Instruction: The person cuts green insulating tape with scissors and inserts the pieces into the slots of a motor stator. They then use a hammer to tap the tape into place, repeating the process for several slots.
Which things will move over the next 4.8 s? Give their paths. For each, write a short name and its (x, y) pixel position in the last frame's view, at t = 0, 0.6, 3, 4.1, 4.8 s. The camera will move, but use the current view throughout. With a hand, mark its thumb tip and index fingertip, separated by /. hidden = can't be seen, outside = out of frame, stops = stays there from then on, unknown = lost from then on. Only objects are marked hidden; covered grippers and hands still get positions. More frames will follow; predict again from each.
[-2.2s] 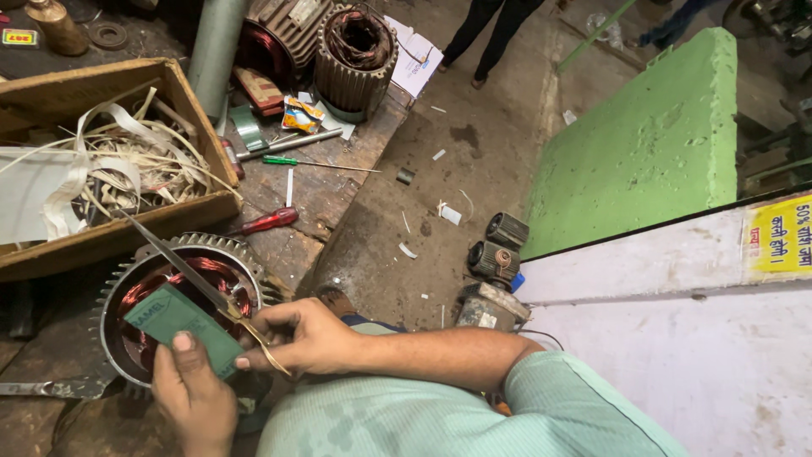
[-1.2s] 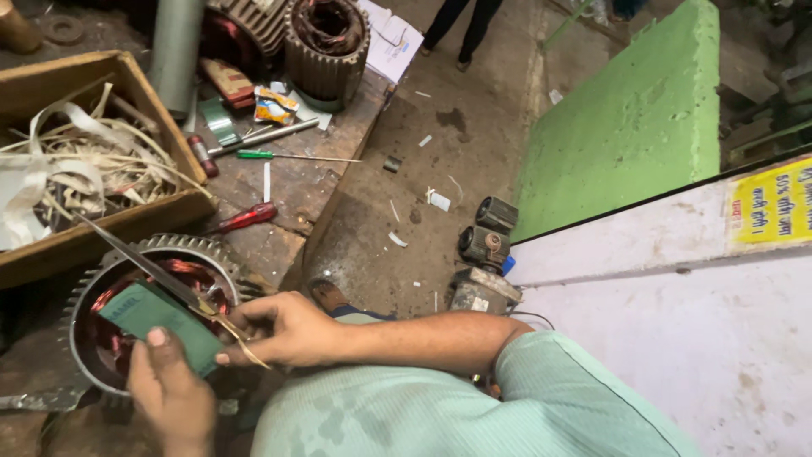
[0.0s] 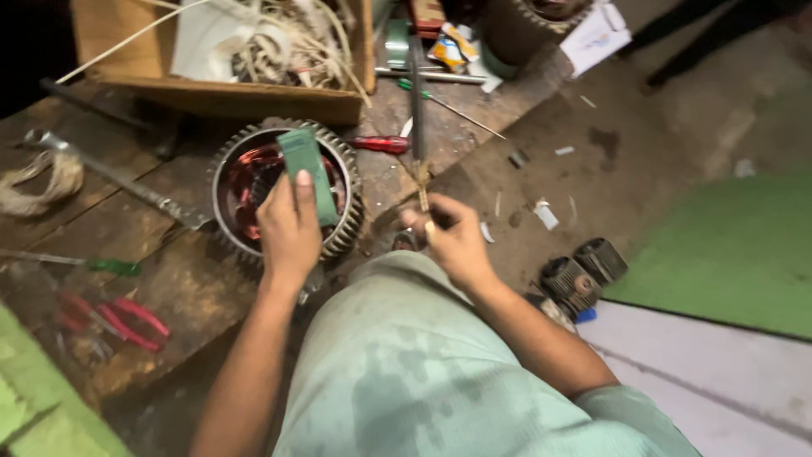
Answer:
large brass-handled scissors: (420, 165) (460, 145) (383, 190) (396, 160) (424, 140)
green insulation strip: (308, 175) (286, 176) hidden (291, 73) (369, 79)
left hand: (303, 176)/(310, 181) (281, 174)/(290, 190) unknown
right hand: (406, 217)/(403, 212) (455, 186)/(458, 201) (377, 236)/(384, 246) (461, 208)/(419, 209) (482, 188)/(442, 193)

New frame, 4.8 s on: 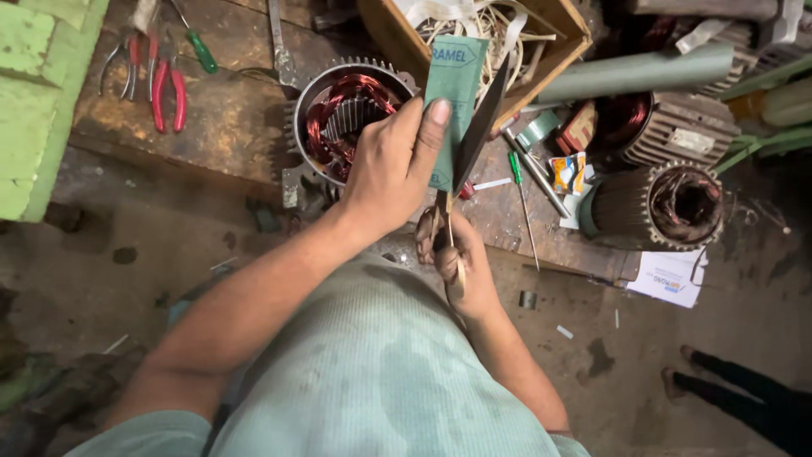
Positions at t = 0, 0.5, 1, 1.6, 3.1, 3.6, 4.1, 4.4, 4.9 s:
large brass-handled scissors: (448, 190) (480, 190) (517, 186) (463, 217) (472, 236) (496, 217) (462, 252) (465, 258) (473, 264)
green insulation strip: (452, 108) (473, 146) (474, 180) (437, 147) (433, 156) (436, 221) (434, 246) (432, 252) (425, 265)
left hand: (442, 112)/(432, 129) (468, 144)/(450, 163) (481, 198)/(472, 188) (462, 149)/(468, 152) (460, 172)/(462, 171) (441, 189)/(448, 187) (452, 214)/(452, 196) (456, 222)/(462, 190) (469, 236)/(470, 212)
right hand: (446, 261)/(423, 240) (457, 248)/(446, 247) (475, 227)/(480, 225) (456, 292)/(425, 257) (459, 294)/(448, 288) (449, 258)/(456, 259) (436, 316)/(464, 291) (440, 324)/(465, 295) (453, 332)/(484, 315)

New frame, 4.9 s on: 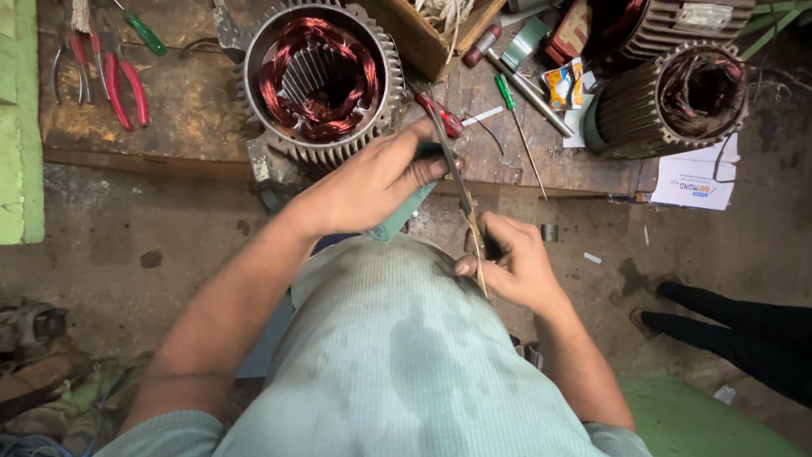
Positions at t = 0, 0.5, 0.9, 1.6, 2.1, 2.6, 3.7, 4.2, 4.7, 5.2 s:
large brass-handled scissors: (464, 197) (486, 148) (503, 143) (439, 176) (448, 186) (492, 162) (441, 101) stops
green insulation strip: (406, 206) (449, 221) (443, 185) (405, 182) (406, 181) (401, 172) (162, 69) (204, 72) (211, 91) (214, 57)
motor stator with bright copper windings: (320, 81) (320, 81) (320, 81) (320, 81) (320, 81) (320, 81) (307, 64) (312, 68) (313, 74) (314, 74)
left hand: (445, 164)/(447, 139) (467, 222)/(464, 228) (426, 140)/(428, 137) (412, 141)/(408, 132) (424, 146)/(411, 148) (420, 179)/(417, 158) (196, 68)/(174, 36) (204, 72)/(214, 43) (211, 76)/(230, 70) (219, 80)/(226, 79)
right hand: (454, 270)/(485, 248) (476, 218)/(457, 212) (453, 200)/(461, 196) (424, 260)/(442, 221) (437, 254)/(463, 233) (487, 201)/(499, 196) (311, 97)/(309, 80) (264, 101)/(251, 72) (277, 110)/(269, 90) (275, 115)/(282, 104)

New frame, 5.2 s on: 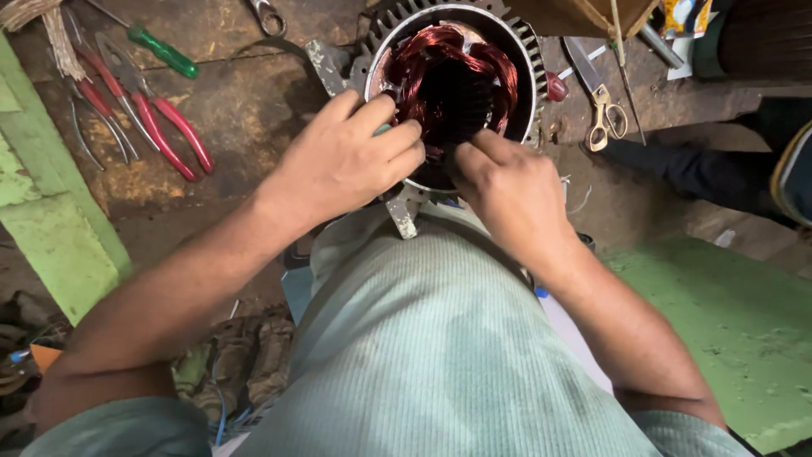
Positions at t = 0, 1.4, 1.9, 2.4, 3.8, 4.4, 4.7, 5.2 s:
green insulation strip: (383, 131) (383, 170) (379, 160) hidden (522, 133) (526, 142) (524, 138) (541, 117)
motor stator with bright copper windings: (452, 91) (452, 94) (451, 93) (452, 94) (465, 78) stops
left hand: (399, 160)/(402, 155) (398, 178)/(433, 159) (393, 178)/(437, 160) (400, 181)/(438, 160) (490, 156)/(500, 133) (504, 165)/(513, 135) (486, 162)/(495, 132) (507, 170)/(513, 137)
right hand: (455, 178)/(467, 167) (486, 183)/(460, 159) (492, 183)/(469, 166) (452, 209)/(466, 119) (567, 116)/(536, 114) (554, 131)/(524, 122) (575, 118)/(548, 119) (575, 95)/(571, 82)

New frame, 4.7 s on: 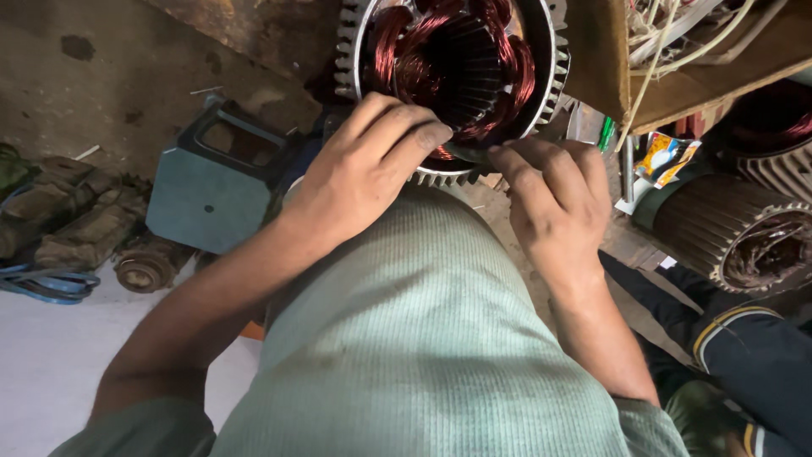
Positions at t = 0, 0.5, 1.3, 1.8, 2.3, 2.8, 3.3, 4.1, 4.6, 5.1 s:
green insulation strip: (467, 152) (493, 142) (495, 102) (499, 84) (496, 80) (486, 74) (486, 78) (496, 98) hidden hidden
motor stator with bright copper windings: (453, 70) (451, 63) (443, 54) (446, 46) (442, 30) (425, 10) (433, 18) (444, 55) (449, 71) (444, 73)
left hand: (418, 151)/(444, 125) (432, 172)/(458, 144) (428, 163)/(448, 138) (439, 157)/(446, 129) (414, 150)/(441, 98) (395, 130)/(427, 77) (404, 121)/(421, 84) (409, 165)/(440, 135) (419, 188)/(442, 152) (429, 193)/(449, 168)
right hand: (520, 168)/(498, 149) (533, 146)/(539, 129) (511, 102)/(521, 122) (510, 94)/(525, 110) (505, 109)/(512, 119) (492, 117)/(503, 117) (489, 124)/(499, 121) (486, 123)/(520, 106) (502, 67)/outside (434, 84)/outside

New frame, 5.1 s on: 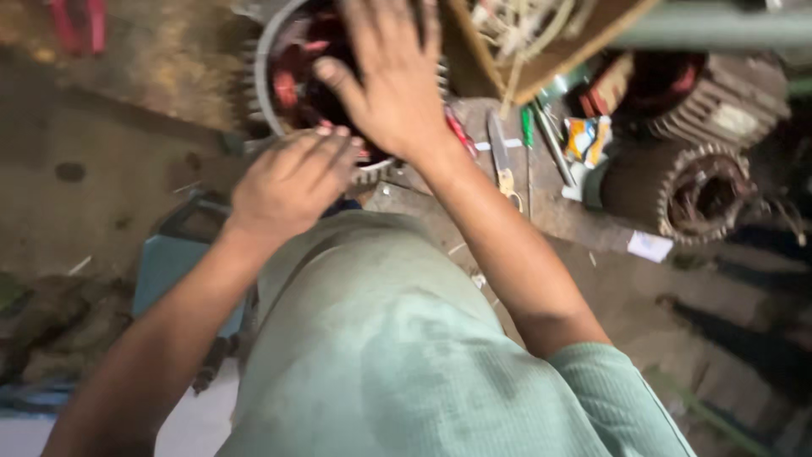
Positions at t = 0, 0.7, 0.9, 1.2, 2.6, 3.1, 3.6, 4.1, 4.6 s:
large brass-handled scissors: (504, 175) (504, 175) (504, 175) (504, 175) (512, 216) (531, 205) (522, 194) (506, 167) hidden
curled green insulation strip: (558, 86) (558, 86) (558, 86) (557, 91) (530, 91) (527, 134) (503, 155) (447, 180) (399, 42)
left hand: (343, 174)/(352, 144) (349, 178)/(347, 140) (389, 198)/(395, 171) (435, 212)/(448, 189) (542, 141)/(544, 49) (538, 181)/(543, 102) (509, 197)/(524, 132) (408, 178)/(428, 161) outside
right hand: (318, 74)/outside (562, 101)/(572, 89) (552, 109)/(581, 81) (565, 115)/(581, 92) (504, 286)/(483, 254) (522, 271)/(493, 248) (500, 243)/(492, 245) (504, 182)/(499, 179) (409, 48)/(418, 36)

